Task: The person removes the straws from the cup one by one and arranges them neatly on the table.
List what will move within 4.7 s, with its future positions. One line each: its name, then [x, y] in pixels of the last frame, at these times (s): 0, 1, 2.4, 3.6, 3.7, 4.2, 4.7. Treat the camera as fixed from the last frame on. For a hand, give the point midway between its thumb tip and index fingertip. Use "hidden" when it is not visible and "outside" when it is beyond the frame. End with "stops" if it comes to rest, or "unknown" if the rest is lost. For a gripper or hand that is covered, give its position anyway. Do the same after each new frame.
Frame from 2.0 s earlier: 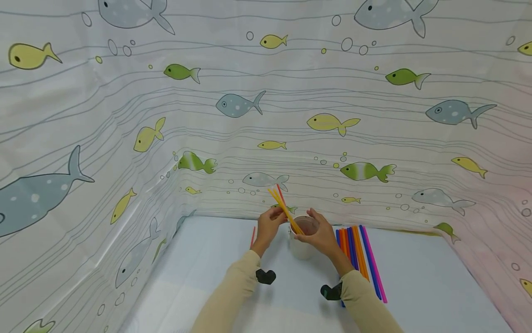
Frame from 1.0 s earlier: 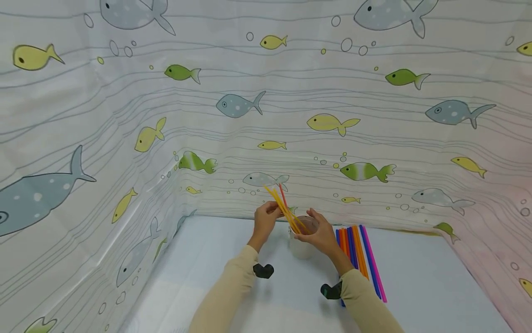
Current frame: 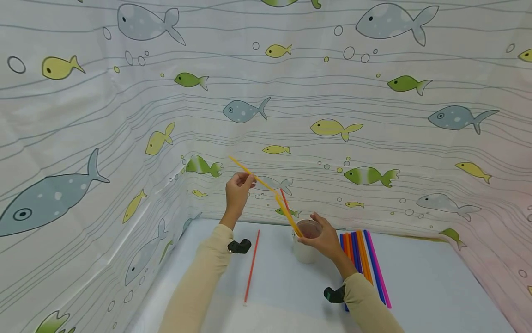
yellow straw: [256, 178] [263, 233] [268, 256] [271, 263] stops
left hand: [247, 176] [257, 218] [265, 244] [261, 242] [257, 241] [251, 251] [258, 250]

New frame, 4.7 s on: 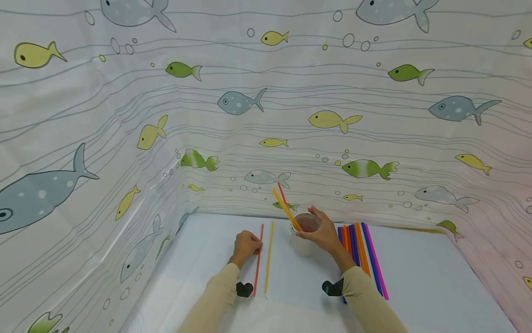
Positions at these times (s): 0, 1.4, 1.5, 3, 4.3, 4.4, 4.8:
yellow straw: [289, 214] [289, 214] [289, 214] [282, 199] [255, 194] [252, 196] [254, 217]
left hand: [256, 245] [275, 217] [277, 217] [279, 199] [249, 189] [248, 193] [248, 205]

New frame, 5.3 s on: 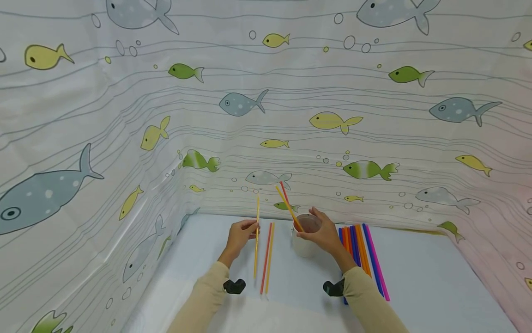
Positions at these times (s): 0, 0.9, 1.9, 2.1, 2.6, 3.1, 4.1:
yellow straw: [257, 238] [261, 254] [264, 258] stops
left hand: [253, 224] [258, 240] [262, 246] [262, 246] [260, 242] [264, 221] [288, 213]

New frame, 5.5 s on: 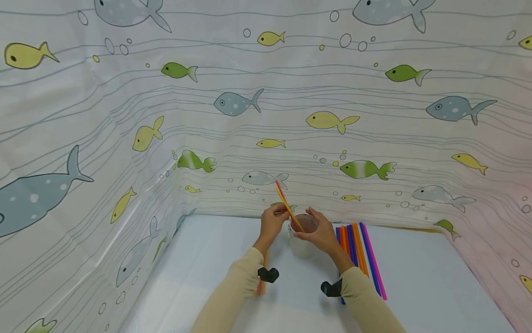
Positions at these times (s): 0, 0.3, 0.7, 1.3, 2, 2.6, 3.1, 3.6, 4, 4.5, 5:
red straw: [288, 207] [285, 203] [277, 190] [265, 178] [244, 195] [246, 215] [249, 232] [251, 246] [252, 252] stops
left hand: [285, 210] [283, 206] [276, 194] [261, 177] [241, 192] [242, 209] [245, 224] [249, 237] [250, 244] [253, 248] [253, 249]

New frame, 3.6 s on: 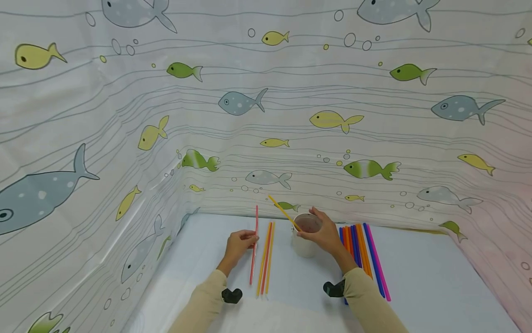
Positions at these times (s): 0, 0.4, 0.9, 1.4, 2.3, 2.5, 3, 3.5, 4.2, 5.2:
red straw: [254, 245] [255, 251] [257, 253] [258, 253] [262, 257] stops
left hand: [252, 236] [254, 243] [256, 247] [257, 248] [256, 246] [255, 244] [263, 228] [276, 221] [282, 217] [283, 216]

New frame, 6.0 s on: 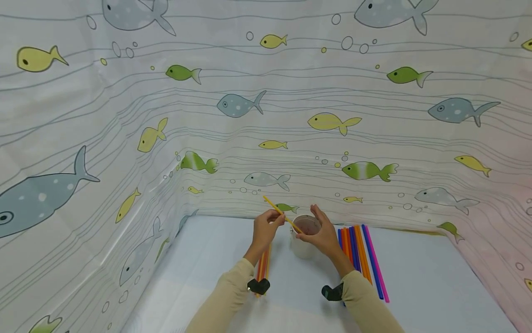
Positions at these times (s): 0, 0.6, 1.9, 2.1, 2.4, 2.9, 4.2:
yellow straw: [286, 218] [281, 208] [248, 202] [249, 214] [250, 230] [252, 239] [253, 255]
left hand: [280, 215] [272, 204] [242, 193] [243, 202] [245, 214] [247, 225] [252, 240]

